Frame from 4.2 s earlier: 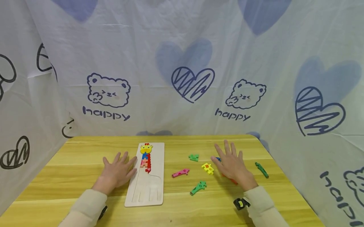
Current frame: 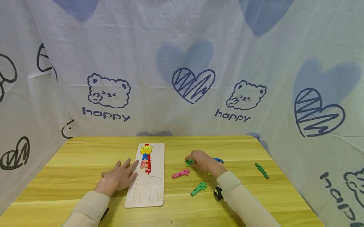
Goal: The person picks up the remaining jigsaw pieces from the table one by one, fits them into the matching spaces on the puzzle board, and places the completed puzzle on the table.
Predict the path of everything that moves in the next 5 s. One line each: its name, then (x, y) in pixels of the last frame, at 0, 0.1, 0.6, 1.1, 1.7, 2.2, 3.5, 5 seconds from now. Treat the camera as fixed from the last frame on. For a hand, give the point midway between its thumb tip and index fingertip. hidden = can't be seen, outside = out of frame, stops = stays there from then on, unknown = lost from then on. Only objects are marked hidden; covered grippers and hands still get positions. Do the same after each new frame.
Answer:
small green puzzle piece: (189, 163) (189, 163) (185, 163) (180, 163) (171, 165) (166, 167) (155, 171) (145, 172)
right hand: (186, 161) (185, 161) (181, 160) (176, 161) (168, 163) (163, 165) (153, 168) (145, 170)

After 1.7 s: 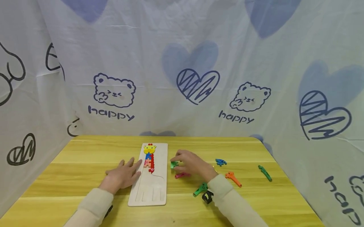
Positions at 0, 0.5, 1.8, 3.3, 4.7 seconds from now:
small green puzzle piece: (175, 165) (169, 167) (159, 170) (148, 171) (146, 170)
right hand: (172, 163) (166, 165) (157, 168) (148, 169) (146, 169)

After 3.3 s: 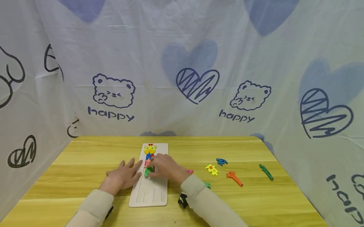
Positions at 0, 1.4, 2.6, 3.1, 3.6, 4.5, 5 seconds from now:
right hand: (148, 170) (146, 169) (150, 166) (164, 164) (178, 162) (200, 162) (208, 166)

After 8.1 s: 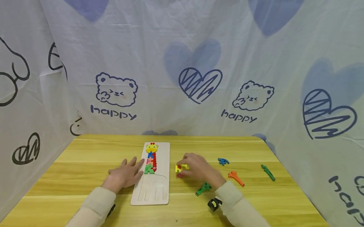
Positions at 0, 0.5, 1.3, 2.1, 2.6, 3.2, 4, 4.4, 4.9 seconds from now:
yellow puzzle piece with red spot: (181, 168) (174, 169) (161, 171) (153, 174) (149, 175) stops
right hand: (177, 166) (170, 167) (159, 170) (151, 173) (148, 174) stops

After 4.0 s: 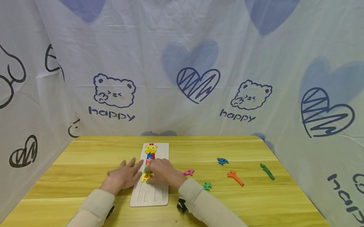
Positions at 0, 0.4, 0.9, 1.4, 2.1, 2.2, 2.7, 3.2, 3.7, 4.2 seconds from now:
right hand: (147, 175) (147, 175) (147, 176) (147, 176) (147, 176) (147, 176) (156, 169) (175, 163) (186, 161) (191, 160)

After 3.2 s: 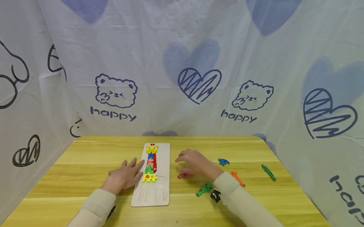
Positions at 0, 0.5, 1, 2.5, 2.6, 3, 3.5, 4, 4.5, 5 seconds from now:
blue puzzle piece: (224, 162) (224, 162) (224, 162) (223, 162) (223, 162) (224, 162) (223, 161) (215, 160) (204, 161) (197, 162)
right hand: (176, 164) (187, 161) (192, 160) (215, 159) (216, 159) (217, 160) (215, 159) (208, 158) (199, 160) (192, 161)

